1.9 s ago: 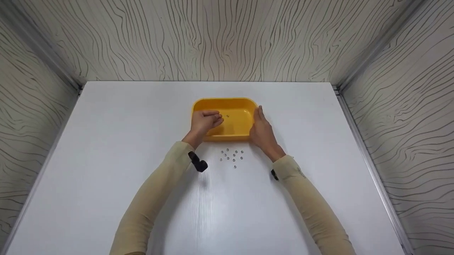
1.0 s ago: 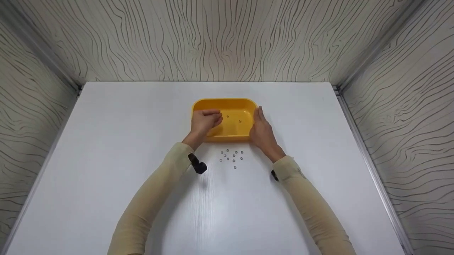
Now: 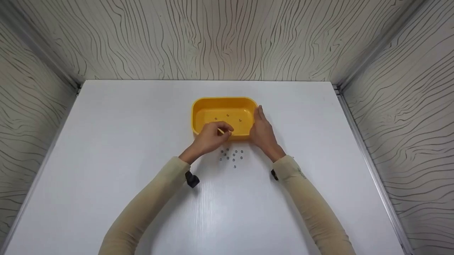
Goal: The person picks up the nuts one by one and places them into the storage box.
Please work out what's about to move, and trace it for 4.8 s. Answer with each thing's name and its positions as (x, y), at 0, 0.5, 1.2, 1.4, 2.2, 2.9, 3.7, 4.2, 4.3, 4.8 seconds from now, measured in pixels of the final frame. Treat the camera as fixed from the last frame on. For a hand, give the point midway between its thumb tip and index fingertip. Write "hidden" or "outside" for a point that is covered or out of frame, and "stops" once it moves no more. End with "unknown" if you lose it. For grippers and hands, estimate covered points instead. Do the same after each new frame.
left hand: (238, 139) (232, 158) (228, 169) (227, 168) (226, 165) (226, 165) (223, 168) (223, 165) (224, 164) (225, 159)

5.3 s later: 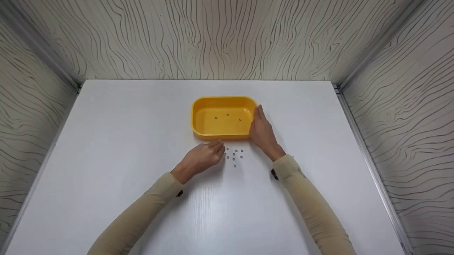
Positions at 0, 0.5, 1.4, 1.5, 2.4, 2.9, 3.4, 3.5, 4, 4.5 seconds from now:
small metal nut: hidden hidden hidden hidden hidden (223, 119) (227, 110) stops
left hand: (226, 154) (230, 148) (230, 133) (229, 130) (224, 120) (222, 119) (224, 120) (225, 122) (237, 135) (235, 151)

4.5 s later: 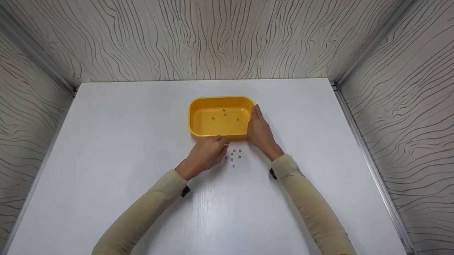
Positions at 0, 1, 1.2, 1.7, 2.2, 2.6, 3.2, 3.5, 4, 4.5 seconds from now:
left hand: (233, 152) (225, 156) (224, 157) (223, 156) (222, 155) (222, 156) (222, 157) (224, 154) (227, 153) (231, 149)

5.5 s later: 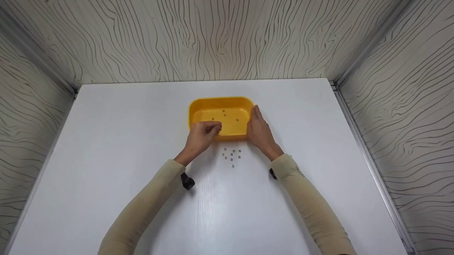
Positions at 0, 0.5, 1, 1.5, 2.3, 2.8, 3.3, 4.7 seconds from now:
left hand: (227, 133) (222, 123) (218, 121) (218, 121) (220, 120) (228, 130) (233, 145) (227, 161)

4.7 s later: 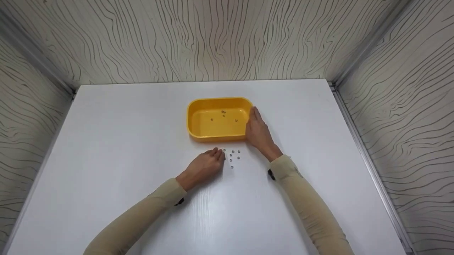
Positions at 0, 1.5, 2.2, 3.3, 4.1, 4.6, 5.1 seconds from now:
left hand: (226, 162) (222, 164) (225, 157) (228, 149) (226, 138) (222, 129) (221, 124)

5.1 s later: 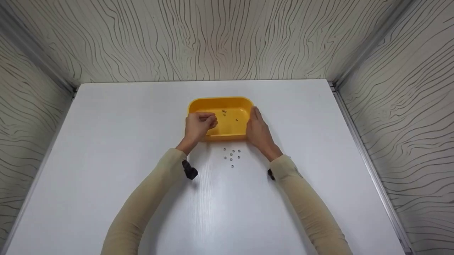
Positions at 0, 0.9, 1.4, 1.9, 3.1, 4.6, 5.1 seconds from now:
left hand: (221, 123) (221, 121) (229, 133) (234, 147) (227, 156) (230, 156) (232, 155)

